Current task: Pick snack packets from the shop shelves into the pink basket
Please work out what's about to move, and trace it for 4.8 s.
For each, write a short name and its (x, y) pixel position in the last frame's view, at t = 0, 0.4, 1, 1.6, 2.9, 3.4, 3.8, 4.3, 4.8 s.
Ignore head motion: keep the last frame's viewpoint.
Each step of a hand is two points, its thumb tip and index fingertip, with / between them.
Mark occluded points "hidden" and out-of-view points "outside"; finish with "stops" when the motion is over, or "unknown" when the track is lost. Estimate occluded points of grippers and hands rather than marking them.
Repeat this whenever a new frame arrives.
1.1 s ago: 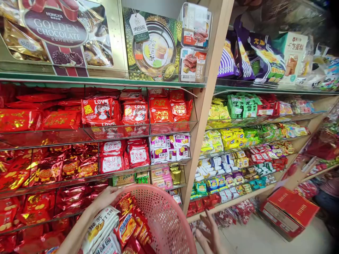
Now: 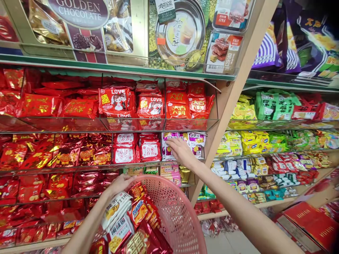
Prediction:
pink plastic basket: (151, 220) (149, 222) (147, 222) (147, 213) (150, 217) (148, 221) (149, 220) (151, 225) (147, 233)
purple and white snack packets: (171, 140) (171, 140) (170, 141) (169, 141) (172, 147) (176, 147) (177, 147) (149, 191) (121, 239)
left hand: (137, 177)/(134, 185) (135, 177)/(130, 186) (132, 177)/(125, 186) (133, 175)/(123, 184) (135, 175)/(131, 184) (136, 175)/(127, 184) stops
right hand: (171, 148)/(164, 142) (166, 150)/(167, 153) (168, 149)/(169, 151) (171, 147)/(170, 147) (182, 143)/(180, 146) (186, 144)/(184, 144) (188, 142)/(186, 142) (163, 176)/(159, 180) (133, 218)/(135, 227)

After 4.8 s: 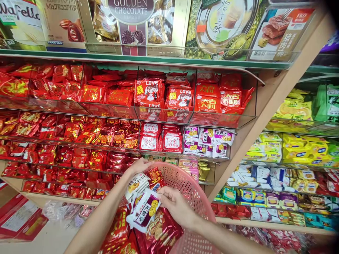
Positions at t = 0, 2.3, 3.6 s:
purple and white snack packets: (145, 210) (141, 206) (168, 188)
right hand: (157, 194)/(157, 202) (176, 188)/(172, 187) (166, 201)/(165, 168)

